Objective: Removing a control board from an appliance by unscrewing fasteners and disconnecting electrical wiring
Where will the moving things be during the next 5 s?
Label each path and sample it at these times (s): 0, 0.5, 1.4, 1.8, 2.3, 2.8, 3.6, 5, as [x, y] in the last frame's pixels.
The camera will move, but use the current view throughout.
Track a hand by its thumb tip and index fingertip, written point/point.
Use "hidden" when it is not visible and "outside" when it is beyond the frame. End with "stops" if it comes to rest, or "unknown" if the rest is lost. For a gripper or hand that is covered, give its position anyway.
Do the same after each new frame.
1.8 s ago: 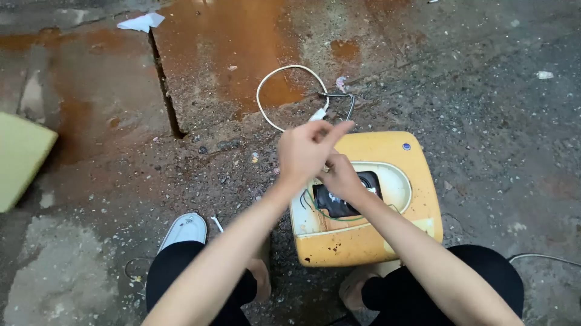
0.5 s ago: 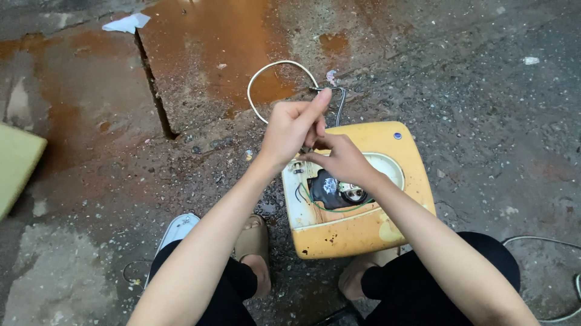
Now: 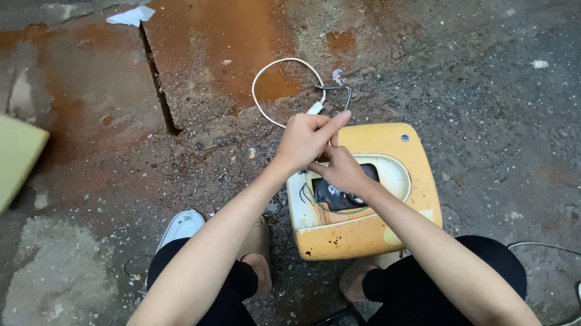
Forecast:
gray and blue screwdriver: hidden hidden [300, 156] [300, 157] [315, 152] [329, 148] [497, 163] [407, 171]
thin green wire: [343, 213] [343, 213] [343, 213] [343, 213] [343, 213] [343, 213] [367, 216] [363, 199]
left hand: [347, 116]/[335, 147] [346, 118]/[336, 147] [312, 119]/[305, 156] [330, 137]/[302, 160] [333, 118]/[322, 154] [341, 115]/[337, 108] [345, 222]/[335, 220] [340, 209]/[342, 208]
right hand: [308, 167]/[310, 163] [311, 168]/[310, 161] [301, 169]/[297, 164] [304, 170]/[300, 163] [304, 168]/[313, 163] [317, 167]/[317, 152] [468, 161]/[471, 158] [379, 167]/[393, 172]

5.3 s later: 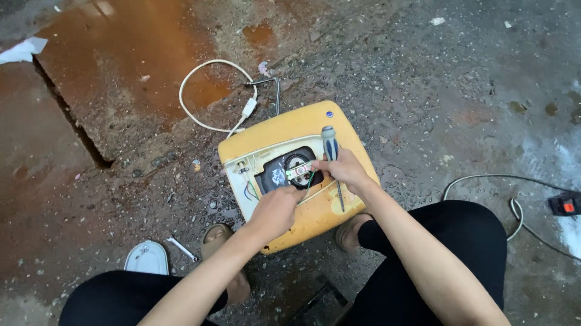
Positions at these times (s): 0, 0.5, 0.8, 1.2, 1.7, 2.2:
thin green wire: [310, 182] [315, 191] [317, 192] [320, 189] [317, 189] [296, 206]
left hand: [290, 199]/[303, 197] [297, 202]/[304, 199] [299, 202]/[305, 197] [300, 200]/[304, 199] [298, 203]/[306, 199] [263, 189]/[274, 189]
right hand: [315, 164]/[326, 165] [315, 175]/[325, 173] stops

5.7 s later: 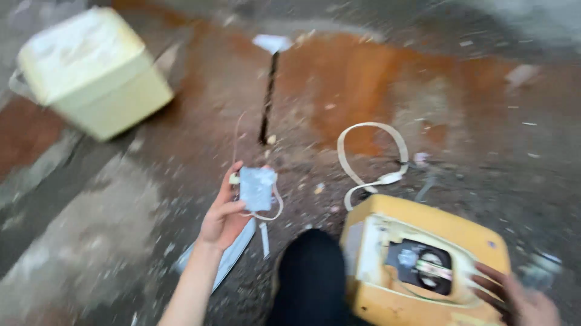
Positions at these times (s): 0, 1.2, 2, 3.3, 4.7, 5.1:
gray and blue screwdriver: [539, 272] outside outside outside outside outside
dark red and gray control board with wires: [256, 189] outside outside outside outside outside
left hand: [245, 211]/[244, 163] [552, 318]/[546, 300] [510, 303]/[505, 292] [517, 304]/[505, 292] [520, 314]/[509, 292] outside
right hand: [513, 272]/[490, 276] outside outside outside outside outside

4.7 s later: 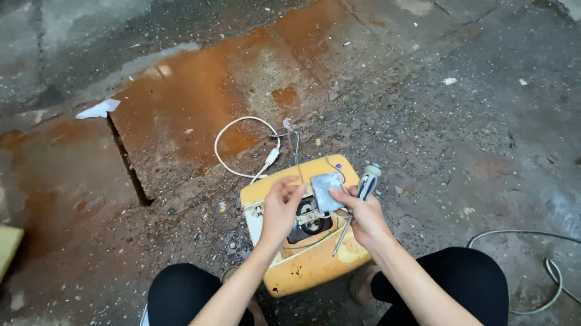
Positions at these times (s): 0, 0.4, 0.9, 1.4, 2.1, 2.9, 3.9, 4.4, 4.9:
gray and blue screwdriver: [362, 196] [356, 200] [372, 193] [346, 198] [340, 199] [331, 200] stops
dark red and gray control board with wires: [328, 192] [326, 202] [253, 181] [267, 185] [324, 213] [332, 226] [334, 223] [355, 249] [336, 241]
left hand: [302, 185]/[297, 177] [308, 195]/[309, 191] [235, 180]/[234, 177] [252, 183]/[251, 180] [305, 208]/[306, 212] [311, 220]/[306, 237] [311, 213]/[310, 234] [284, 202]/[286, 216] [269, 179]/[271, 198]
right hand: [329, 190]/[350, 194] [332, 190]/[336, 199] [366, 201]/[383, 199] [348, 205]/[349, 193] [322, 216]/[319, 208] [330, 238]/[319, 224] [330, 233]/[322, 217] [359, 253]/[350, 253] [330, 249]/[333, 241]

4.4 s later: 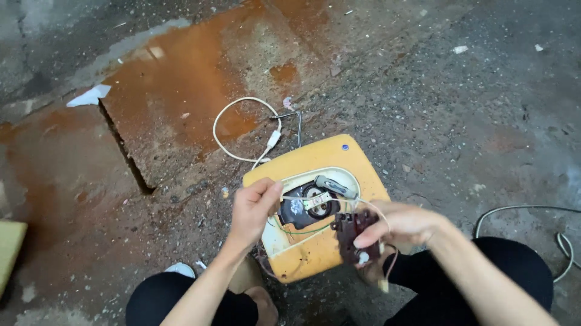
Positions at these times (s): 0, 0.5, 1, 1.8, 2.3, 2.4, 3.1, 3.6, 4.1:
dark red and gray control board with wires: [358, 237] [338, 228] [327, 201] [334, 192] [335, 185] [333, 182] [319, 205] [318, 201] [335, 174]
left hand: [281, 188]/[284, 203] [265, 164]/[267, 184] [280, 164]/[284, 163] [328, 214]/[315, 201] [323, 210]/[309, 204] [321, 206]/[307, 204] [305, 198]/[300, 186] [287, 174]/[286, 157] [302, 184]/[299, 184]
right hand: [362, 241]/[351, 241] [331, 237]/[334, 228] [322, 218]/[318, 192] [325, 188]/[327, 167] [337, 177]/[329, 164] [338, 175]/[325, 163] [311, 225]/[304, 186] [313, 193]/[315, 187] [334, 164]/[333, 158]

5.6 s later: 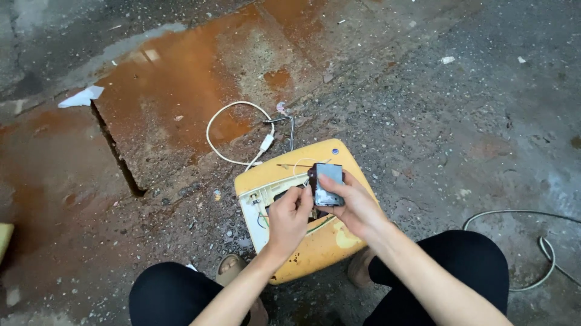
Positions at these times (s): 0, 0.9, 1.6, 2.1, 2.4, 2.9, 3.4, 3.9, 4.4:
dark red and gray control board with wires: [328, 185] [321, 202] [322, 203] [320, 201] [320, 199] [324, 200] stops
left hand: [306, 187]/[308, 209] [313, 200]/[314, 196] [310, 193]/[301, 187] [303, 179]/[303, 199] [303, 172]/[302, 199] [310, 178]/[303, 202] [309, 181]/[308, 204] [311, 179]/[309, 198] [310, 177]/[309, 198]
right hand: [319, 177]/[323, 172] [322, 169]/[311, 188] [312, 197]/[313, 182] [307, 188]/[305, 178] [309, 179]/[313, 169] [312, 185]/[316, 176] [315, 188]/[321, 177] stops

